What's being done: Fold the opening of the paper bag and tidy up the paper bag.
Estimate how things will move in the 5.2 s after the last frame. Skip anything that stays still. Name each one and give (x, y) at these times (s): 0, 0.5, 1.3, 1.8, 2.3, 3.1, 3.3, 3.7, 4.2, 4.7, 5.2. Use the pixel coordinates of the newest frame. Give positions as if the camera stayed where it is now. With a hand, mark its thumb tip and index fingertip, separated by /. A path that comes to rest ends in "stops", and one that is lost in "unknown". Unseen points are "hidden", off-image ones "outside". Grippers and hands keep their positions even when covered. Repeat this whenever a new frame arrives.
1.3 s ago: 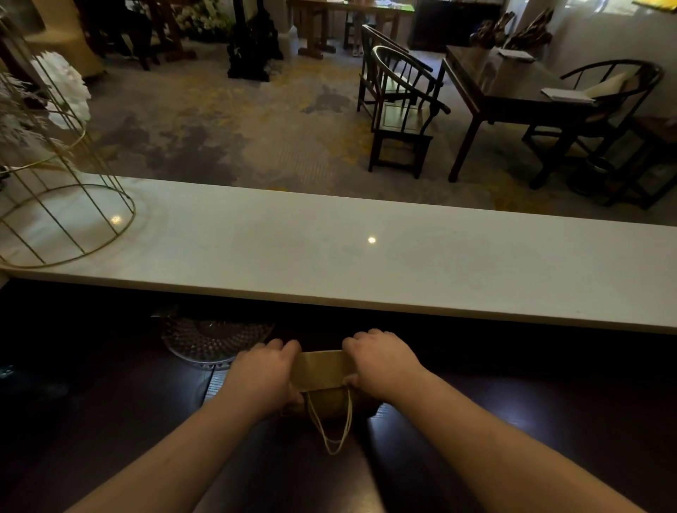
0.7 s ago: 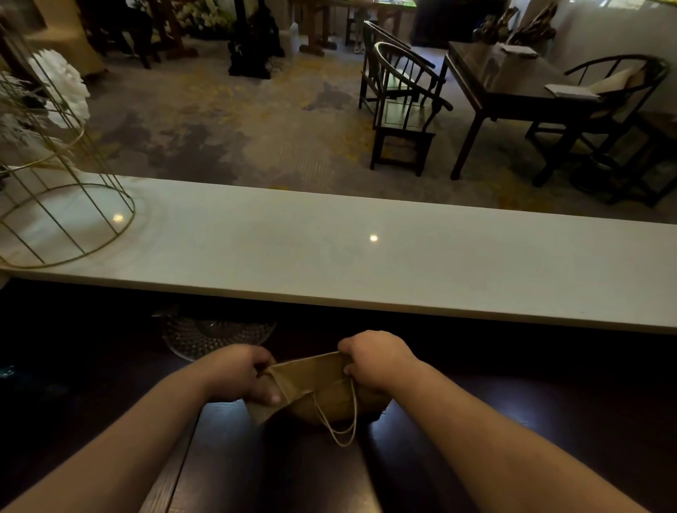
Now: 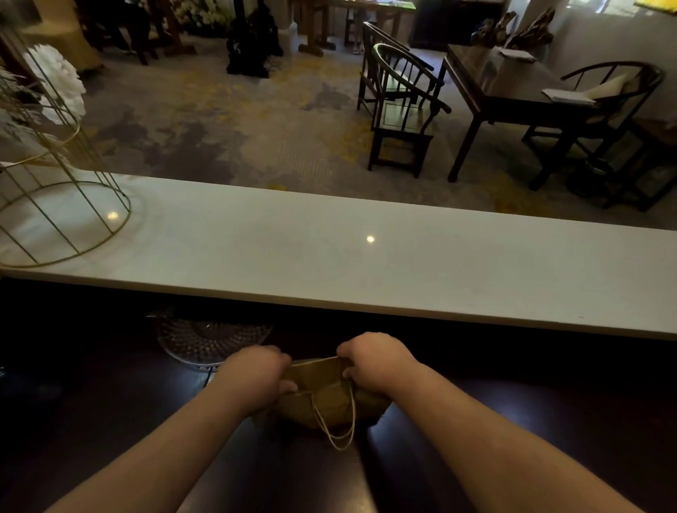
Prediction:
brown paper bag with twine handles: (326, 393) (332, 388) (338, 386) (340, 387) (338, 388) (340, 391) (341, 389) (348, 382) (365, 336) (388, 242) (382, 215)
left hand: (299, 383)/(283, 365) (289, 371)/(273, 369) (276, 365)/(268, 367) (294, 377)/(286, 361) (308, 366)/(291, 355) (298, 364)/(286, 363) (296, 360)/(286, 358) (298, 353)/(285, 355) (308, 292)/(289, 292) (318, 190)/(301, 192) (325, 164)/(315, 167)
right hand: (344, 367)/(342, 363) (376, 362)/(390, 371) (388, 365)/(396, 374) (388, 368)/(392, 368) (372, 369)/(380, 364) (388, 367)/(397, 373) (391, 368)/(396, 370) (406, 361)/(416, 366) (444, 310)/(451, 314) (472, 210)/(476, 217) (458, 183)/(460, 188)

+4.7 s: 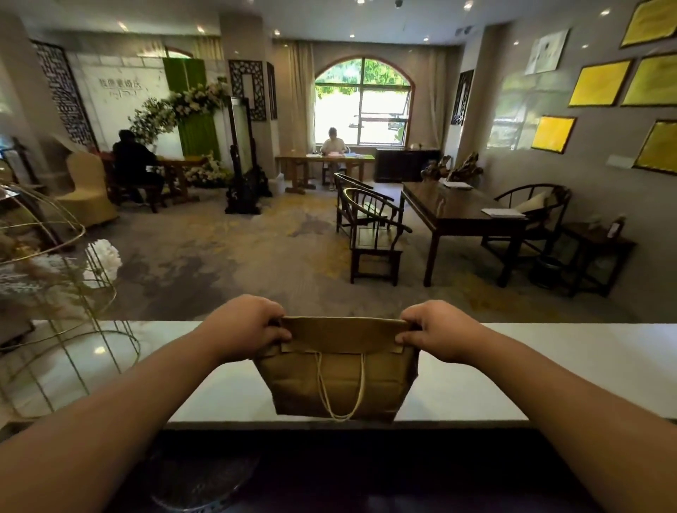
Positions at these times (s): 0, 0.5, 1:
brown paper bag with twine handles: (341, 367) (339, 344) (340, 342)
left hand: (289, 334)/(277, 339) (296, 313)/(289, 315) (298, 314)/(290, 316)
right hand: (396, 338)/(400, 342) (390, 316)/(391, 320) (386, 315)/(387, 318)

